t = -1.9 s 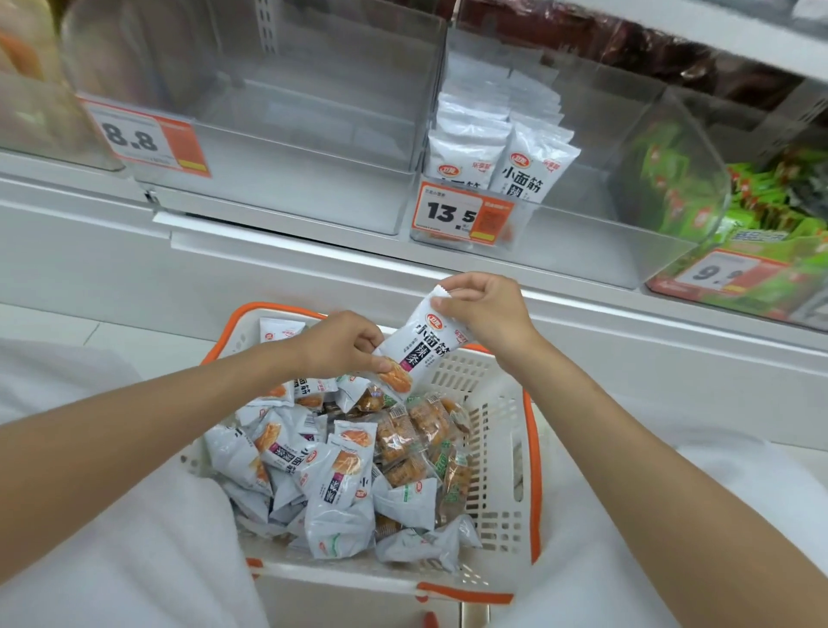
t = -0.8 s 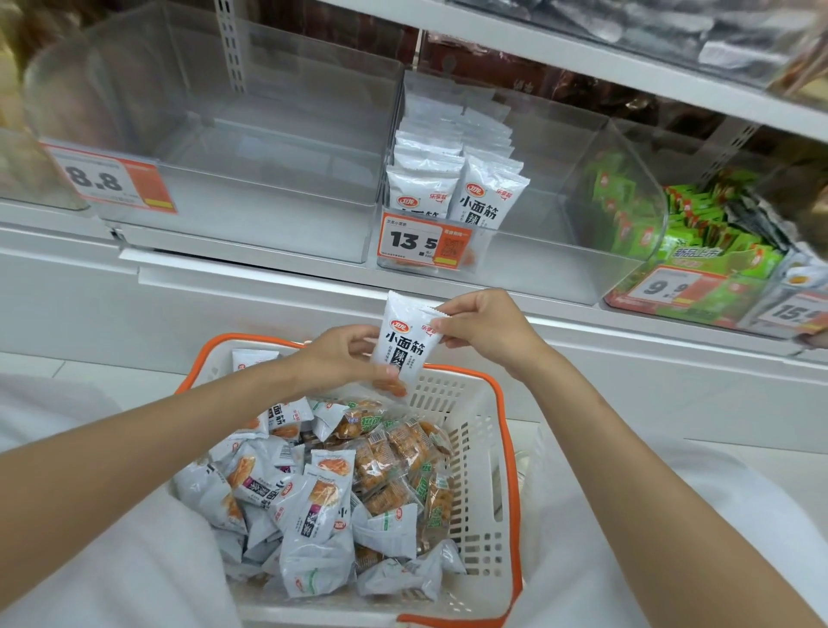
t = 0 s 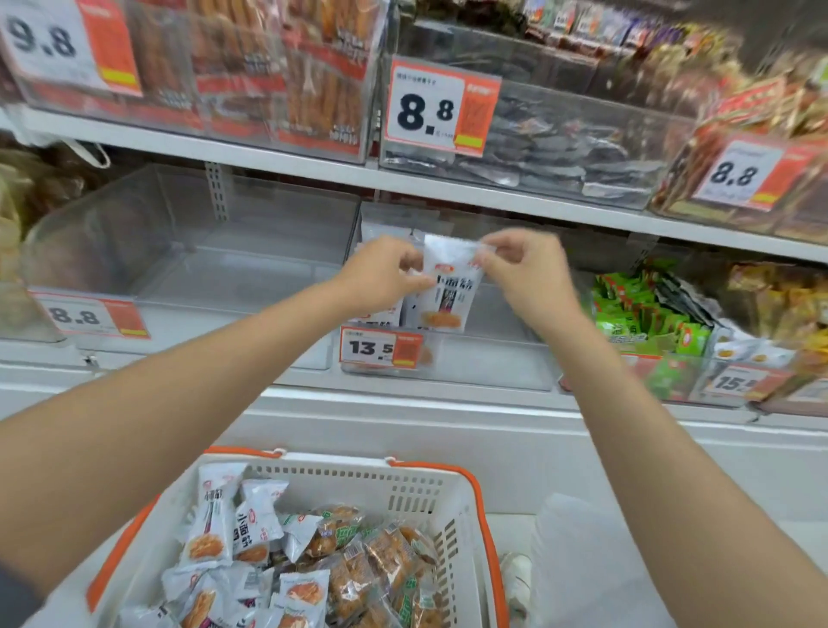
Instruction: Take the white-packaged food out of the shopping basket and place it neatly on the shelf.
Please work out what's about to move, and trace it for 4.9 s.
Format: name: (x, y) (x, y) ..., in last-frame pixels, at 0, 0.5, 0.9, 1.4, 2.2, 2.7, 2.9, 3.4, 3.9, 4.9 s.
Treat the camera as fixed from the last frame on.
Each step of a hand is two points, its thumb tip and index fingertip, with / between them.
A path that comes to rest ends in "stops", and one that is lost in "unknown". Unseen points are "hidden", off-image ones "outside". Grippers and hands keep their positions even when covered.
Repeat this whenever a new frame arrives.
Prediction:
white snack packet: (448, 284) (432, 316) (429, 323) (431, 322) (431, 324) (430, 326) stops
white snack packet: outside outside outside outside outside outside outside outside outside (314, 479)
left hand: (437, 280)/(428, 281) (420, 281)/(425, 269) (417, 282)/(415, 274) (423, 294)/(418, 280) (418, 288)/(424, 276) (419, 288)/(426, 279) (421, 290)/(425, 269) (343, 380)/(339, 379) (255, 537)/(264, 527) (307, 469)/(303, 473)
right hand: (475, 256)/(471, 249) (444, 305)/(460, 288) (436, 330)/(442, 329) (450, 331)/(448, 329) (449, 334)/(438, 325) (442, 334)/(436, 334) (448, 330)/(449, 332) (382, 381)/(374, 377) (343, 579)/(346, 595) (346, 524)/(351, 504)

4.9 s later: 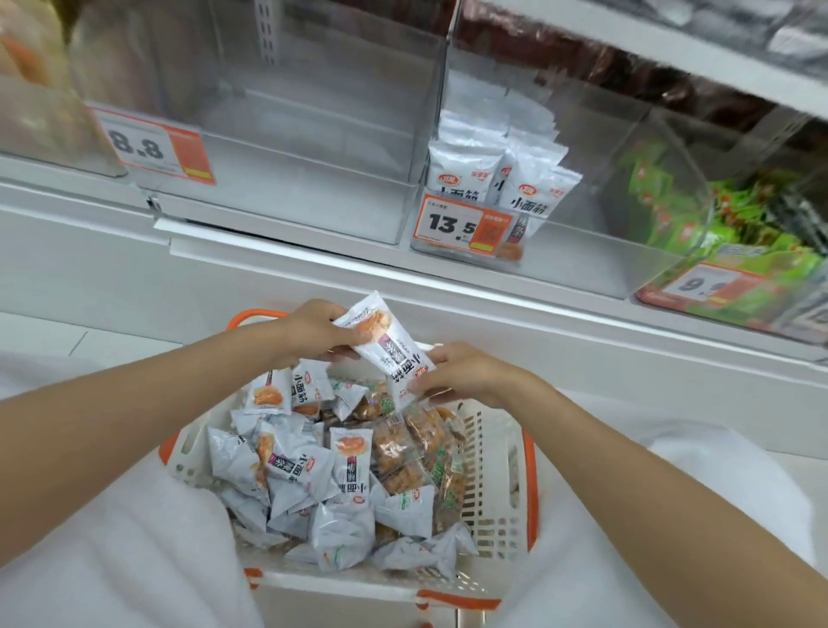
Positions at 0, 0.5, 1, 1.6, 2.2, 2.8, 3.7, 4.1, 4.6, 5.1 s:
white snack packet: (387, 347) (404, 333) (431, 305) (605, 160) (563, 183) (570, 178) (544, 192) (542, 203) (537, 201) (515, 205)
left hand: (373, 339)/(368, 344) (409, 384)/(413, 349) (428, 352)/(427, 321) (553, 157)/(552, 149) (531, 167)/(531, 165) (566, 167)/(564, 157) (554, 188)/(526, 177) (536, 202)/(503, 186) (533, 195)/(538, 141) (538, 169)/(521, 121)
right hand: (408, 392)/(409, 377) (417, 321)/(415, 321) (435, 324)/(432, 306) (593, 188)/(601, 159) (551, 206)/(551, 192) (553, 196)/(552, 185) (550, 198)/(536, 196) (562, 154)/(542, 175) (542, 165)/(523, 202) (545, 127)/(486, 170)

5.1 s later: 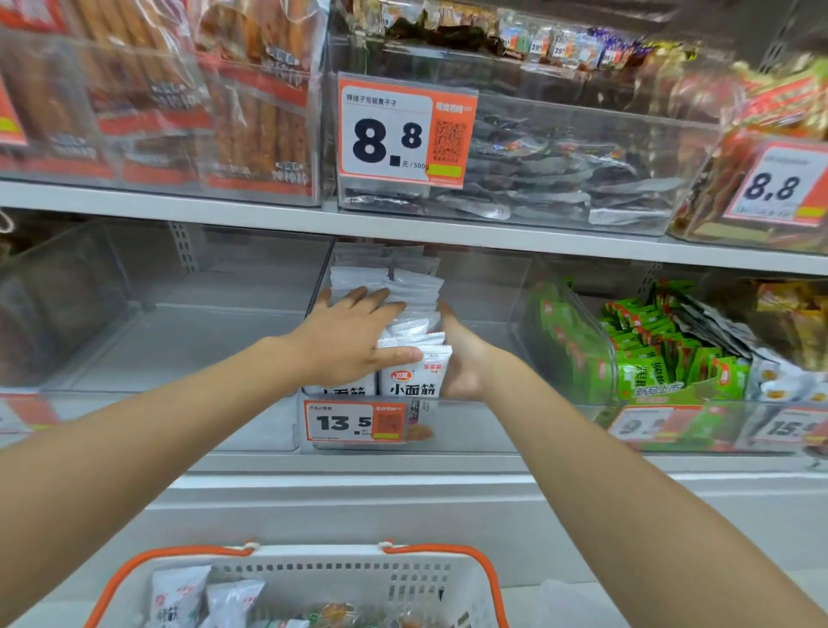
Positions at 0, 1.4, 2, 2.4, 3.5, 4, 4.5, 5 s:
white snack packet: outside outside outside outside outside (300, 606) (385, 481) (500, 318)
left hand: (417, 355)/(404, 300) (385, 291)/(379, 309) (338, 422)/(328, 422) (227, 626)/(230, 626) outside (324, 548)/(301, 568) (387, 418)/(377, 418) (416, 273)/(419, 277)
right hand: (431, 299)/(386, 346) (386, 342)/(386, 368) (381, 427)/(376, 420) outside outside/(332, 600) outside/(327, 606) (392, 510)/(382, 483) (488, 338)/(484, 332)

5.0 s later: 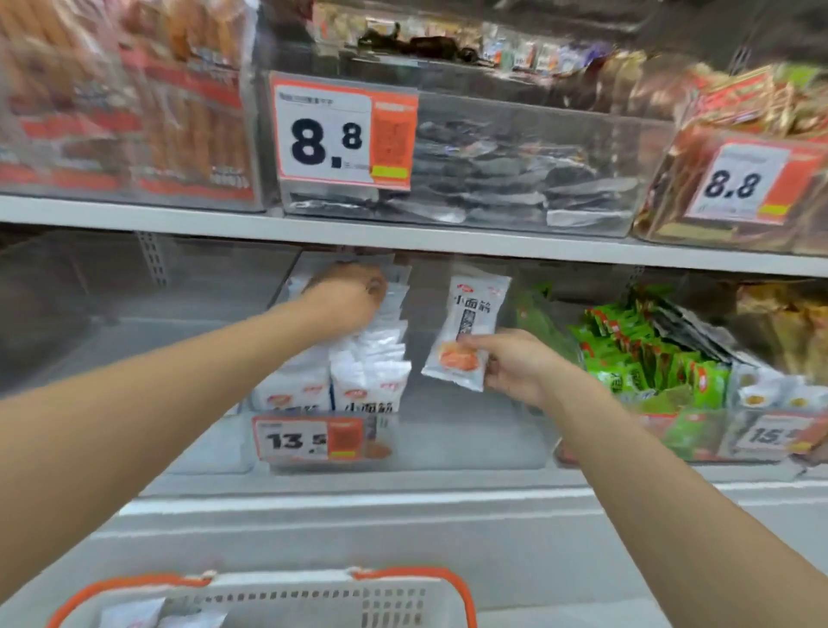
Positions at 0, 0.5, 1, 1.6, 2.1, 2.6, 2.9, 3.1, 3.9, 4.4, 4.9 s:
white snack packet: (466, 326) (429, 301) (420, 299) (417, 297) (419, 286) stops
white snack packet: outside outside outside outside outside outside outside outside outside outside (424, 411)
left hand: (378, 281)/(384, 285) (408, 284)/(394, 262) (409, 283)/(387, 260) (401, 278)/(392, 272) (316, 425)/(312, 422) outside outside outside outside (256, 601)/outside (325, 365)/(333, 338)
right hand: (455, 347)/(452, 341) (425, 320)/(424, 317) (428, 308)/(433, 318) (416, 321)/(431, 321) (376, 438)/(372, 427) outside outside outside outside outside (424, 466)/(420, 441)

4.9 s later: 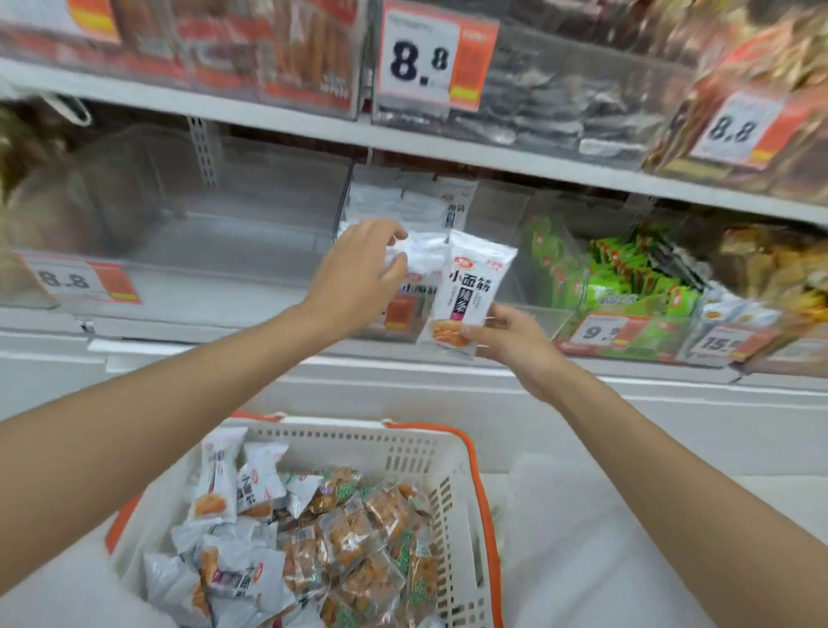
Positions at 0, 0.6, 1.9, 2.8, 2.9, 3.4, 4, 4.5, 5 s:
white snack packet: (466, 293) (459, 233) (454, 217) stops
white snack packet: outside outside outside outside outside outside (330, 478) (334, 465) (379, 414)
left hand: (399, 251)/(403, 234) (426, 226)/(421, 206) (426, 212)/(423, 207) (291, 503)/(285, 501) (290, 512)/(283, 510) (293, 520)/(293, 513) (345, 506)/(344, 497) (341, 437)/(344, 470) (374, 397)/(377, 421)
right hand: (460, 334)/(457, 319) (438, 253)/(459, 249) (483, 245)/(479, 237) outside outside outside (370, 439)/(366, 462) (373, 431)/(361, 451) (383, 437)/(381, 428)

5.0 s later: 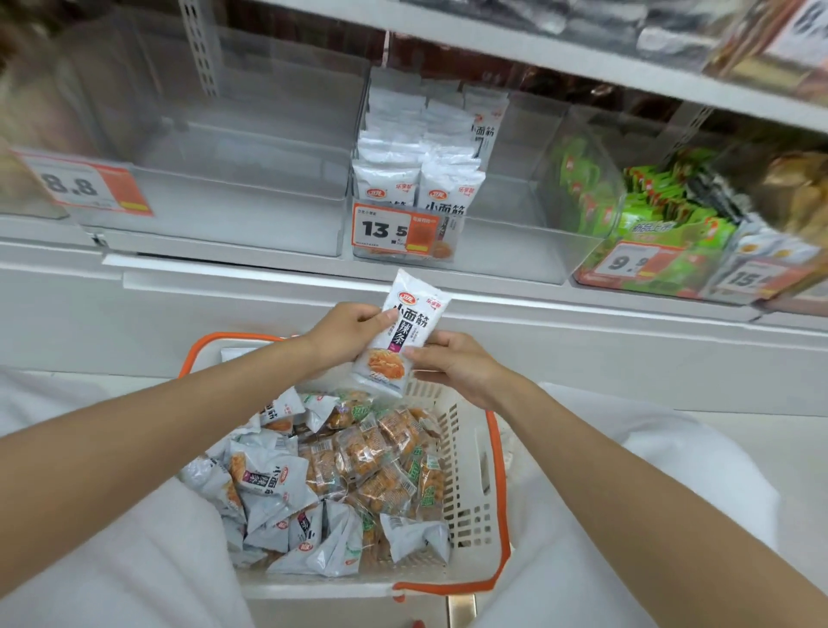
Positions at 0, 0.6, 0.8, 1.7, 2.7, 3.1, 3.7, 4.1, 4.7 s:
white snack packet: (401, 331) (537, 161) (499, 161) (481, 144) (479, 133) stops
white snack packet: (414, 537) (414, 537) (414, 537) (414, 537) (414, 537) (384, 465) (345, 372) (354, 361) (348, 376)
left hand: (395, 315)/(398, 339) (460, 119)/(465, 114) (461, 125)/(452, 112) (462, 127)/(455, 112) (323, 371)/(306, 389) (330, 405)/(310, 414) (360, 424)/(362, 408) (338, 406)/(335, 378) (337, 337)/(332, 337)
right hand: (404, 354)/(401, 347) (536, 173)/(533, 174) (498, 175)/(505, 171) (468, 173)/(482, 176) (400, 473)/(413, 471) (406, 543)/(398, 524) (371, 369)/(358, 359) (396, 365)/(383, 351) (359, 420)/(350, 408)

